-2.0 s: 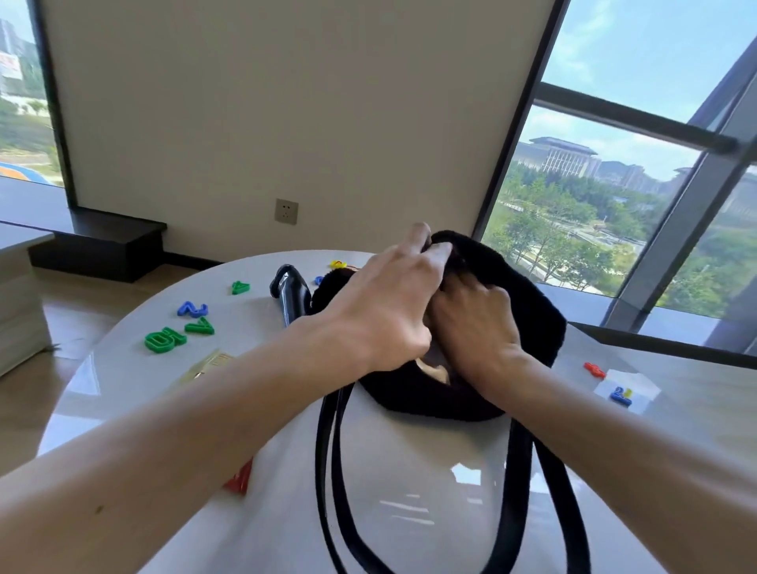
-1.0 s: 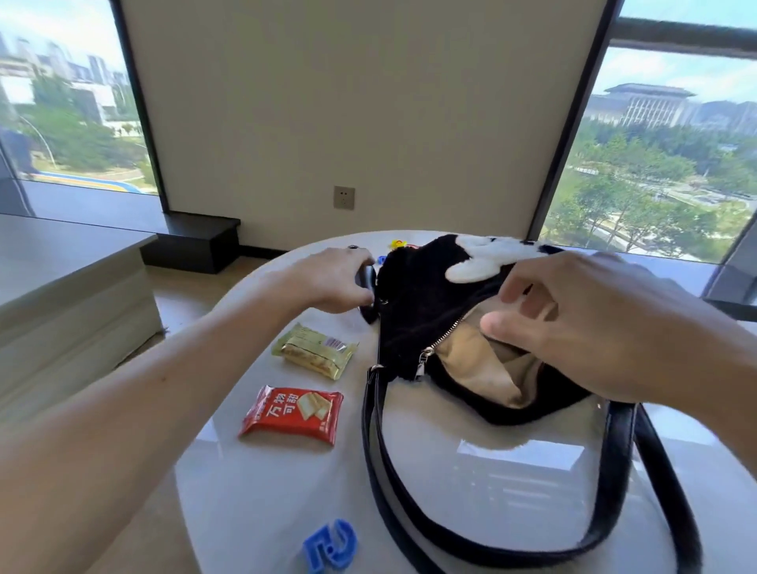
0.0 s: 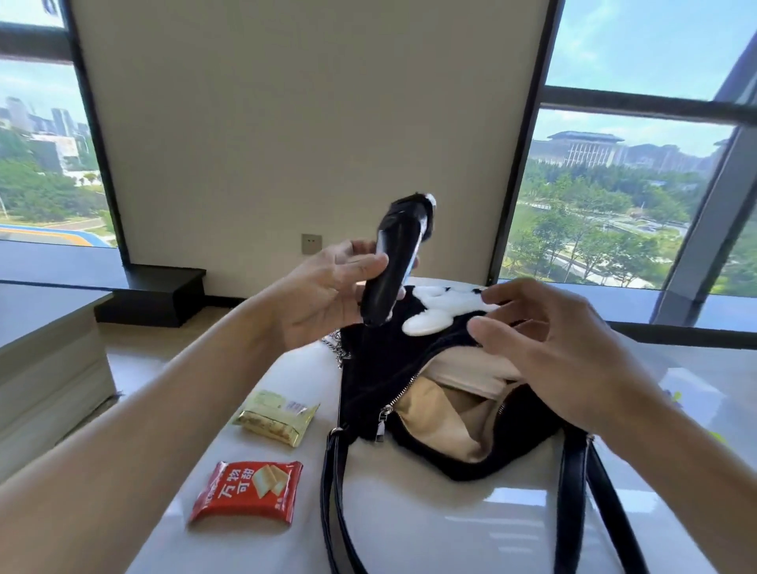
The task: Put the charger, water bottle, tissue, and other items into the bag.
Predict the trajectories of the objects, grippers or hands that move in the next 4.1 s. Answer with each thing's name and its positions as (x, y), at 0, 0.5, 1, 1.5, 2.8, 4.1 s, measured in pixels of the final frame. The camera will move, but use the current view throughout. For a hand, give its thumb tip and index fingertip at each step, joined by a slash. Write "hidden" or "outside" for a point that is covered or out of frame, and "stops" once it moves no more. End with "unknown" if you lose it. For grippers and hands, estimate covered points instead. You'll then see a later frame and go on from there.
black plush bag with white bear: (444, 373) (444, 373) (461, 371) (471, 361) (445, 381) (445, 381)
black electric shaver: (397, 257) (537, 281) (522, 314) (448, 352) (458, 400) (458, 400)
pale yellow snack packet: (277, 417) (277, 417) (277, 417) hidden (291, 424) (492, 385)
red snack packet: (247, 491) (247, 491) (247, 491) (247, 491) (247, 491) (475, 388)
left hand: (386, 258)/(396, 256) (501, 293)/(538, 295) (444, 370)/(420, 361) (426, 380)/(430, 330) (273, 438)/(309, 393) (466, 396)/(475, 350)
right hand: (470, 318)/(476, 303) (573, 260)/(533, 250) (510, 322)/(544, 283) (453, 383)/(470, 331) (426, 413)/(415, 385) (464, 371)/(454, 334)

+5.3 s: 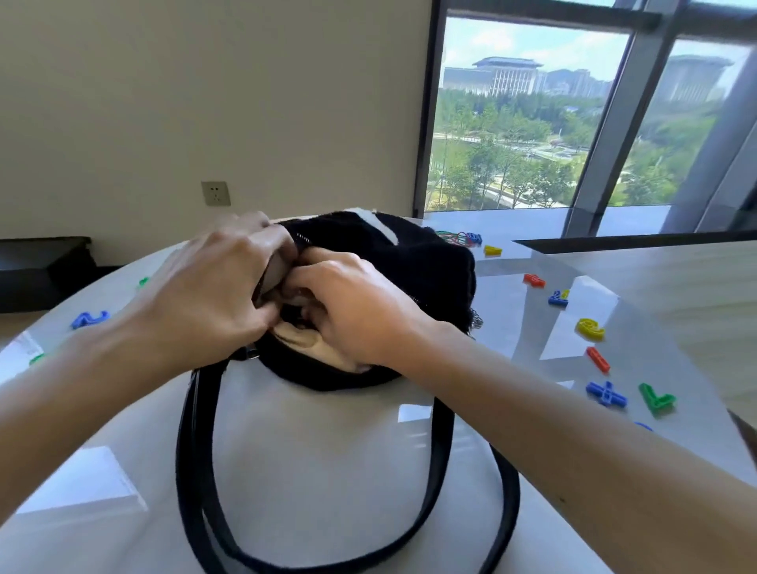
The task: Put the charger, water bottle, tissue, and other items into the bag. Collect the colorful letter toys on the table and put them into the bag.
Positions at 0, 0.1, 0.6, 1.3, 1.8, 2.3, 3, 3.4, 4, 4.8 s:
black plush bag with white bear: (373, 278) (375, 280) (341, 296) (351, 255) (352, 282) stops
left hand: (284, 302)/(296, 267) (282, 311)/(290, 272) (320, 296)/(312, 286) (281, 279)/(272, 278) outside/(108, 570) outside outside/(89, 559) (148, 505)/outside outside outside
right hand: (289, 309)/(296, 312) (303, 318)/(304, 320) (354, 281)/(368, 263) (457, 289)/(431, 267) outside outside outside outside outside outside

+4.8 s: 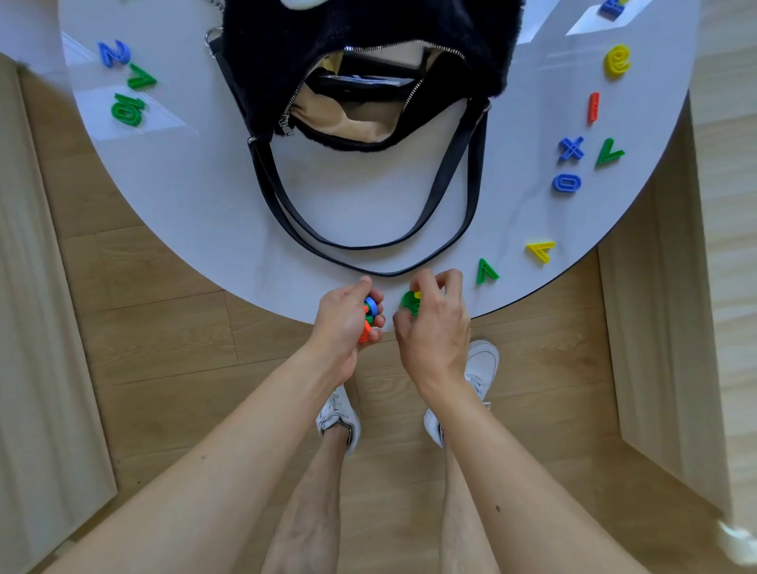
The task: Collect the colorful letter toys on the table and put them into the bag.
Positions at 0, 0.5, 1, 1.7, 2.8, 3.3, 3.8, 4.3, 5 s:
black plush bag with white bear: (367, 47) (367, 47) (367, 47) (367, 47) (367, 47) (367, 47) (367, 47) outside outside
blue toy number 5: (371, 308) (406, 294) (446, 279) hidden hidden hidden hidden hidden hidden
green toy number 8: (409, 302) (416, 299) (428, 294) (448, 293) (433, 298) (492, 266) (409, 143) hidden hidden
yellow toy asterisk: (418, 295) (419, 289) (425, 276) (446, 278) hidden hidden hidden hidden hidden
green V-shaped toy: (486, 272) (486, 272) (487, 272) (479, 268) (469, 275) (504, 226) (414, 117) hidden hidden
yellow V-shaped toy: (541, 251) (541, 251) (541, 251) (536, 256) (438, 281) (492, 244) (405, 120) hidden hidden
left hand: (368, 280)/(381, 300) (415, 251)/(456, 281) (437, 241)/(441, 270) (460, 250)/(463, 270) (446, 255)/(455, 272) (503, 196)/(530, 229) (402, 98)/(423, 110) (382, 24)/(386, 31) (369, 58)/(342, 51)
right hand: (410, 314)/(414, 294) (413, 310)/(404, 281) (469, 281)/(489, 264) (533, 259)/(535, 248) (476, 284)/(468, 273) (509, 234)/(524, 236) (455, 71)/outside outside outside

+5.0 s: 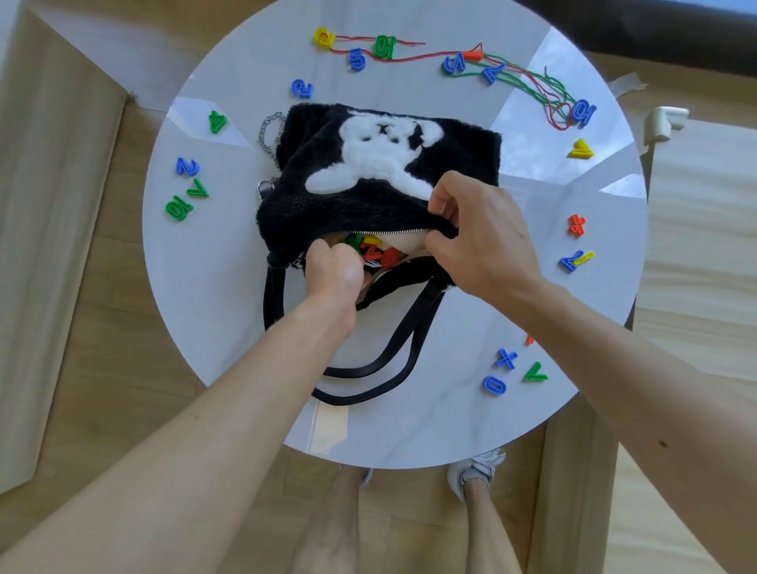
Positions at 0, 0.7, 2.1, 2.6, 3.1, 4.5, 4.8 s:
blue X-shaped toy: (505, 359) (505, 359) (509, 348) (485, 356) (510, 345) hidden hidden
green V-shaped toy: (535, 373) (535, 373) (505, 340) (480, 346) hidden hidden hidden
blue toy number 0: (494, 386) (494, 386) (494, 386) (519, 363) hidden hidden hidden
yellow toy number 9: (563, 305) (563, 305) (563, 305) (563, 305) (563, 305) (523, 299) (526, 310)
left hand: (350, 270)/(342, 243) (454, 310)/(461, 297) (490, 315)/(512, 331) (470, 315)/(493, 339) (509, 306)/(517, 330) (530, 255)/(544, 288) (531, 268)/(547, 298)
right hand: (441, 233)/(437, 214) (552, 323)/(558, 306) (543, 346)/(551, 334) (509, 370)/(514, 352) (561, 317)/(573, 297) (583, 268)/(597, 254) (569, 264)/(580, 249)

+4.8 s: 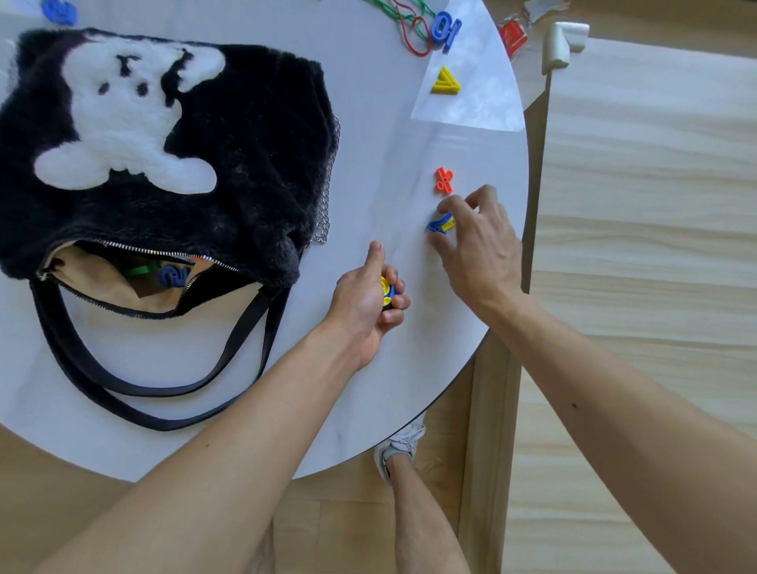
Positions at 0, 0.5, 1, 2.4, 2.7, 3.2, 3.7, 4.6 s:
black plush bag with white bear: (160, 168) (160, 168) (160, 168) (172, 149) (174, 154) (167, 161) (174, 182) (174, 182)
yellow toy number 9: (386, 291) (390, 257) (395, 221) hidden hidden hidden hidden hidden
blue and yellow toy pieces: (441, 224) (418, 240) (395, 230) (157, 276) hidden hidden hidden hidden
yellow triangular toy: (445, 82) (445, 82) (445, 82) (445, 82) (445, 82) (445, 82) (445, 82) (492, 51)
left hand: (377, 241)/(390, 279) (399, 203)/(443, 227) (395, 187)/(409, 212) (110, 247)/(138, 249) (76, 253)/(120, 238) (70, 277)/(106, 257) (176, 144)/(202, 139) (460, 33)/(460, 10)
right hand: (435, 230)/(447, 211) (419, 252)/(411, 233) (438, 171)/(450, 149) (221, 233)/(191, 191) (221, 233)/(191, 203) (212, 253)/(183, 225) (332, 137)/(350, 100) (486, 51)/(492, 41)

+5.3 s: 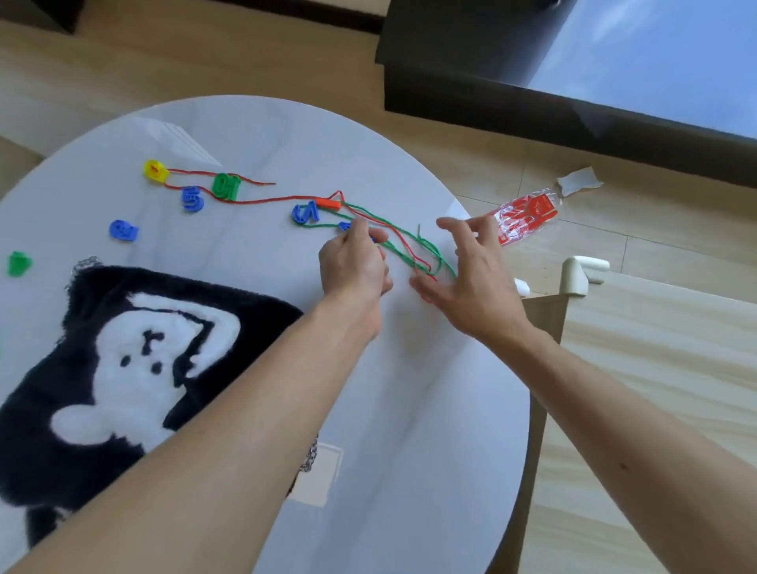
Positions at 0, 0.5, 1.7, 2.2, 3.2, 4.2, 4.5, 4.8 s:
green string: (396, 243) (377, 242) (341, 424) (208, 504) outside outside outside outside
red string with yellow toy: (272, 200) (262, 200) (219, 263) (142, 279) (207, 497) outside (316, 520) (264, 530)
round blue toy number: (305, 213) hidden (373, 237) (203, 391) (185, 485) outside outside outside
left hand: (360, 227)/(383, 240) (311, 168)/(339, 212) (328, 312)/(346, 373) (189, 346)/(229, 416) (191, 452)/(131, 532) outside outside outside
right hand: (419, 275)/(437, 225) (422, 268)/(413, 267) (358, 252)/(359, 236) (213, 404)/(185, 370) outside unknown

